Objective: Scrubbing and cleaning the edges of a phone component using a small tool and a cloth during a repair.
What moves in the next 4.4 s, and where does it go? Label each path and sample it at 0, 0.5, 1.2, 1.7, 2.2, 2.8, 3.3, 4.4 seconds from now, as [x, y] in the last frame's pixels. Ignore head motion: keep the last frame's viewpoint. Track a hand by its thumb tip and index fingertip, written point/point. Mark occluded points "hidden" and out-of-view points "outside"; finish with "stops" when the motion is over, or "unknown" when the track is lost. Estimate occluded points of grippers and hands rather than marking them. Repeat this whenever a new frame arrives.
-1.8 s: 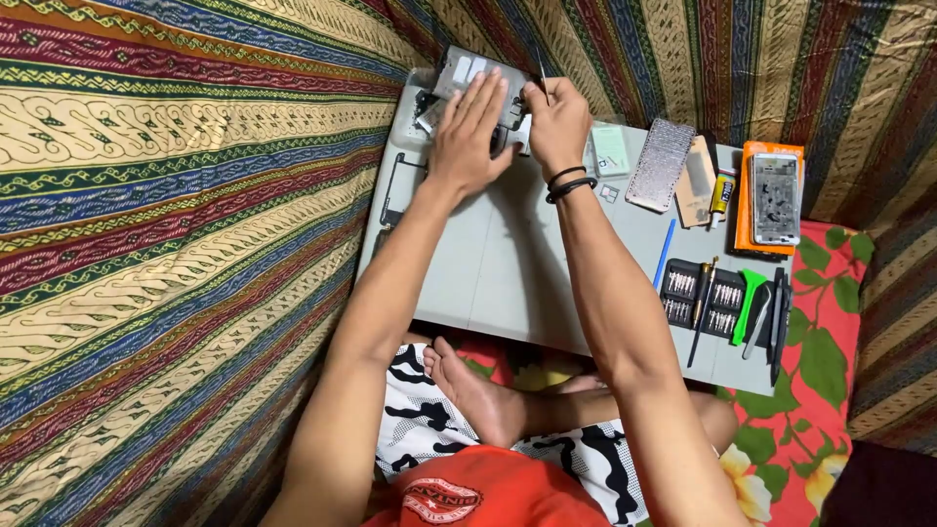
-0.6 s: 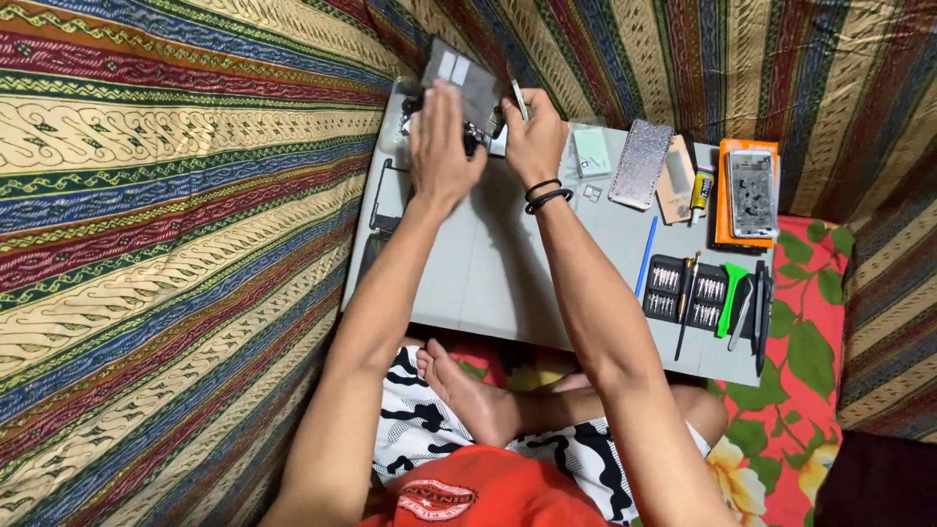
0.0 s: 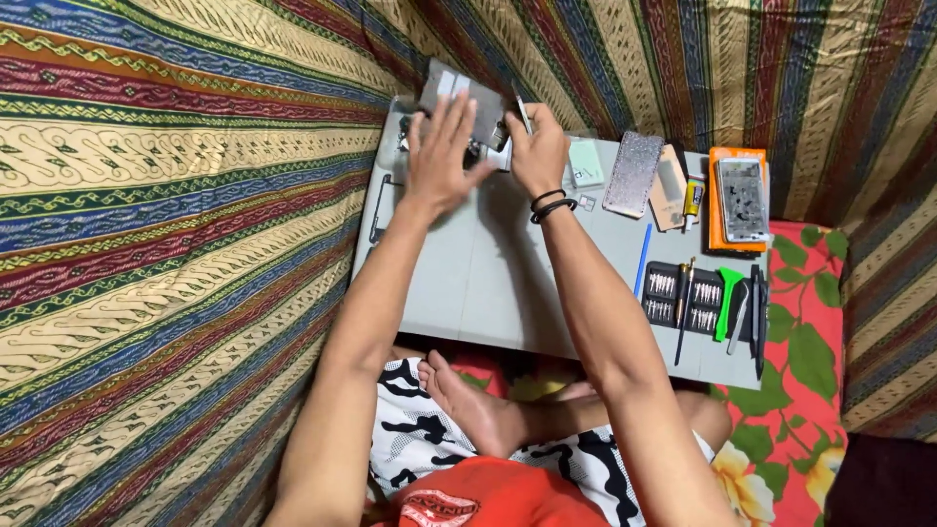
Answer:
gray phone screen frame: [467, 104] [474, 93] [555, 141] [577, 208] [575, 217] stops
small metal scraping knife: [524, 117] [523, 107] [591, 189] [633, 240] [626, 252] stops
left hand: [496, 163]/[473, 101] [472, 148]/[447, 92] [494, 243]/[480, 207] [503, 257]/[486, 213] [502, 270]/[499, 239] [514, 279]/[507, 231] [516, 281]/[514, 237] [444, 130]/[454, 123]
right hand: [513, 118]/[517, 117] [515, 111]/[516, 109] [592, 164]/[600, 164] [618, 237]/[620, 242] [612, 249]/[613, 252] stops

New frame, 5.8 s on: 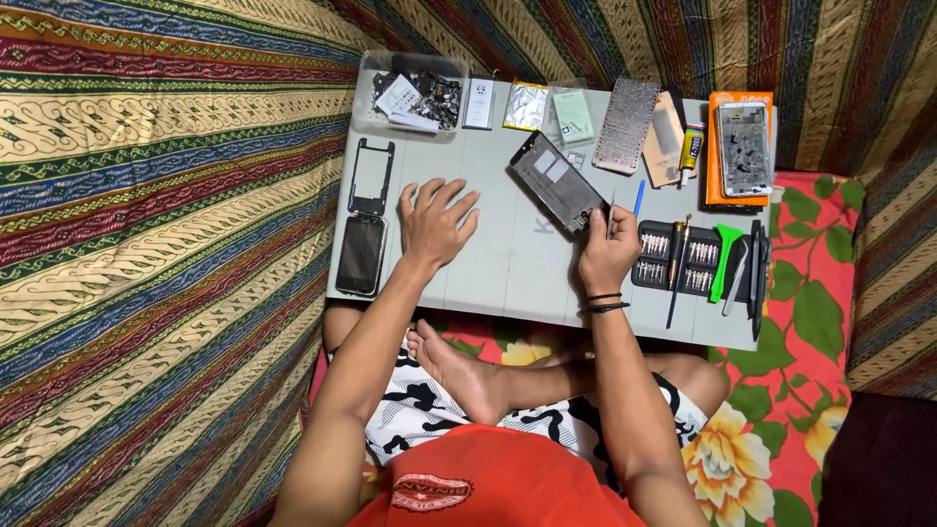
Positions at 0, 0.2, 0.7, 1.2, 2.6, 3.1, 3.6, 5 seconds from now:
left hand: [477, 210]/[476, 194] [477, 208]/[477, 192] [485, 216]/[489, 194] [473, 206]/[491, 178] [473, 215]/[457, 185] [462, 168]/[436, 143] [401, 76]/[398, 104] [411, 67]/[409, 67]

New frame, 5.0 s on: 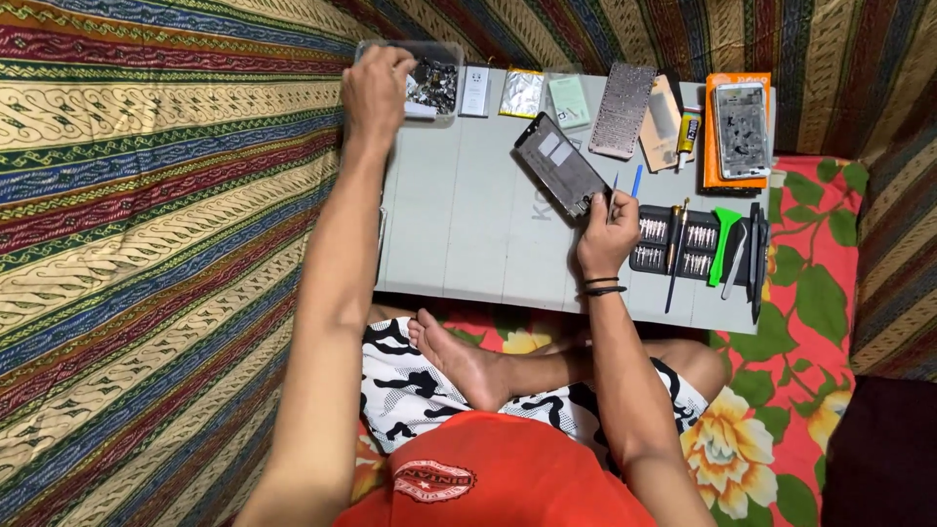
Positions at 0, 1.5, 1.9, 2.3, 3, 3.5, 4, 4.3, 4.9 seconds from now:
gray phone screen frame: [562, 165] [566, 164] [586, 159] [615, 152] [610, 152] [601, 156] [599, 156] [595, 159] [590, 158]
small metal scraping knife: [612, 199] [617, 199] [640, 197] [661, 200] [661, 200] [654, 199] [654, 198] stops
left hand: [405, 59]/[403, 59] [546, 355]/[567, 309] [526, 268]/[518, 211] [568, 245]/[565, 199] [570, 229]/[551, 183] [508, 199]/[488, 152] [517, 205]/[498, 162] [505, 211]/[484, 167] [488, 231]/[461, 194]
right hand: [600, 198]/[605, 197] [604, 193]/[607, 198] [622, 196]/[622, 200] [649, 194]/[646, 197] [646, 196]/[642, 199] [640, 196]/[636, 200] [637, 196]/[634, 202] stops

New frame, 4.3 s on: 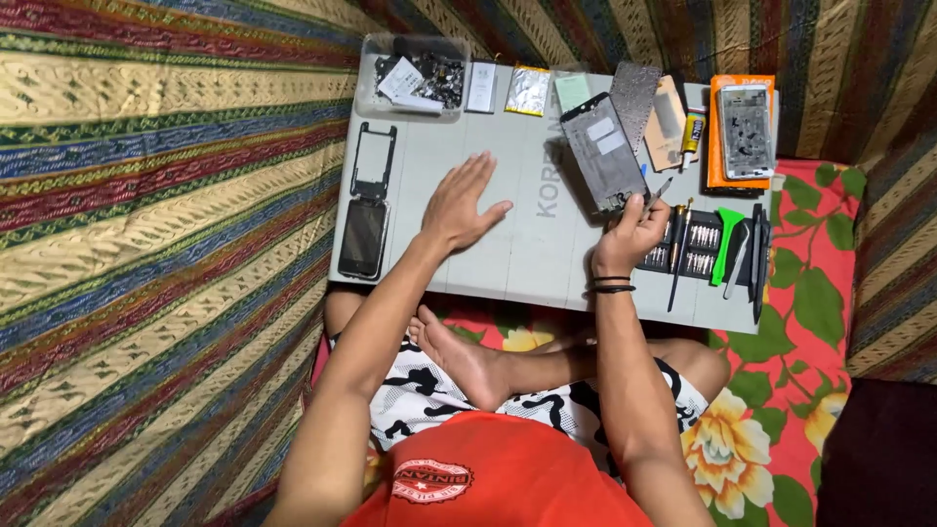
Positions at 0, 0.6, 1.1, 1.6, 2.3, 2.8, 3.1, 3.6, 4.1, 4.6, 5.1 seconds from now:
gray phone screen frame: [603, 155] [599, 154] [596, 155] [595, 154] [594, 154] [549, 159] [540, 189] [523, 200] [516, 208] [513, 204] [509, 212]
small metal scraping knife: [659, 195] [655, 195] [652, 194] [651, 192] [647, 189] [611, 188] [576, 242] [537, 259] [535, 263] [544, 250] [541, 217]
left hand: [512, 204]/[492, 160] [495, 225]/[467, 187] [508, 209]/[484, 165] [498, 185]/[477, 150] [403, 65]/[418, 38] [548, 181]/[493, 113] [523, 175]/[519, 155] [507, 161]/[503, 191] [502, 164]/[500, 189] [497, 172]/[499, 182] [528, 185]/[494, 144]
right hand: [644, 193]/[641, 199] [639, 191]/[637, 198] [638, 193]/[635, 200] [632, 190]/[632, 196] [632, 193]/[631, 196] [595, 190]/[592, 201] [558, 240]/[561, 252] [523, 265]/[525, 267] [521, 267]/[522, 269] [528, 259]/[532, 256] [530, 217]/[531, 211]

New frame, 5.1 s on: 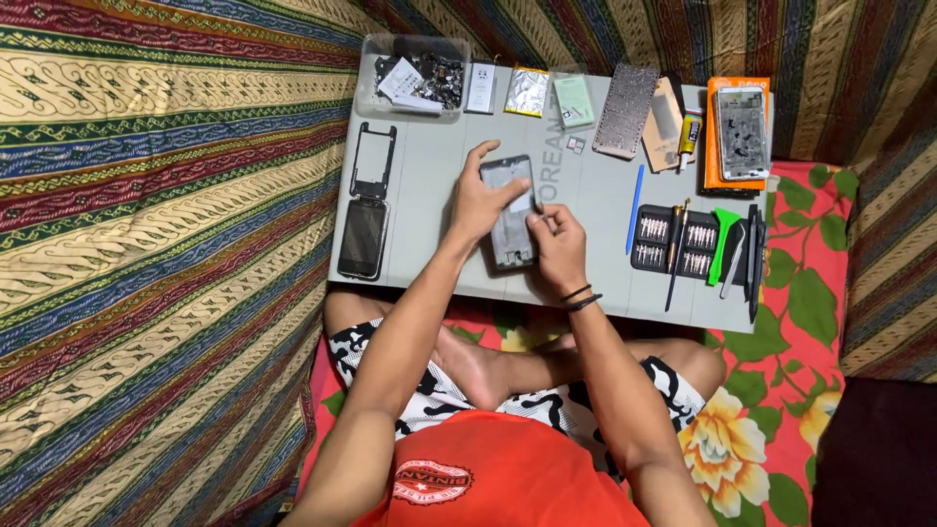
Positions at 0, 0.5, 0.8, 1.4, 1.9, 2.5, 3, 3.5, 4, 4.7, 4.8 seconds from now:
left hand: [531, 185]/[497, 144] [520, 176]/[514, 170] [530, 178]/[509, 165] [517, 187]/[510, 167] [532, 199]/[512, 160] [530, 200]/[513, 145] [529, 195]/[492, 147] [523, 184]/[494, 151] [531, 198]/[493, 153] [494, 167]/[484, 148] [455, 151]/[472, 147]

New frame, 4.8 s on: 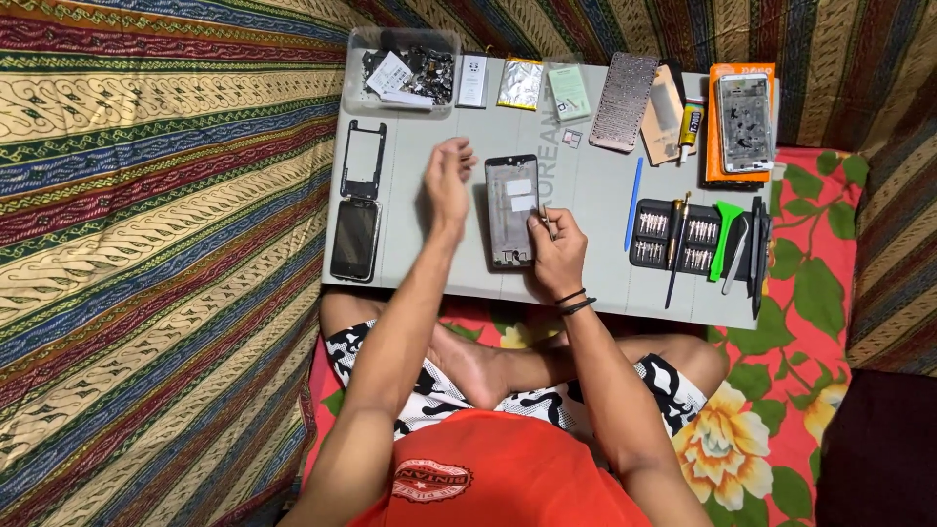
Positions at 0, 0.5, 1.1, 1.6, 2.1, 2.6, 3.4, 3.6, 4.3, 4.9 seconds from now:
gray phone screen frame: [512, 211] [529, 204] [522, 207] [514, 207] [515, 207] [515, 205] [523, 204] [520, 204] [522, 195] [526, 191]
small metal scraping knife: [545, 218] [566, 209] [560, 204] [553, 211] [551, 212] [556, 212] [562, 209] [556, 209] [556, 203] [554, 182]
left hand: [446, 148]/[464, 143] [414, 105]/[426, 106] [542, 211]/[506, 128] [534, 189]/[500, 159] [517, 168]/[500, 175] [502, 170]/[503, 169] [513, 199]/[515, 179] [506, 192]/[511, 187] [449, 169]/[463, 179] [480, 178]/[475, 169]
right hand: [533, 218]/[533, 213] [550, 214]/[549, 209] [547, 207]/[545, 220] [539, 210]/[535, 223] [538, 214]/[534, 216] [541, 212]/[534, 218] [546, 208]/[541, 217] [543, 211]/[539, 218] [546, 203]/[543, 206] [559, 194]/[563, 201]

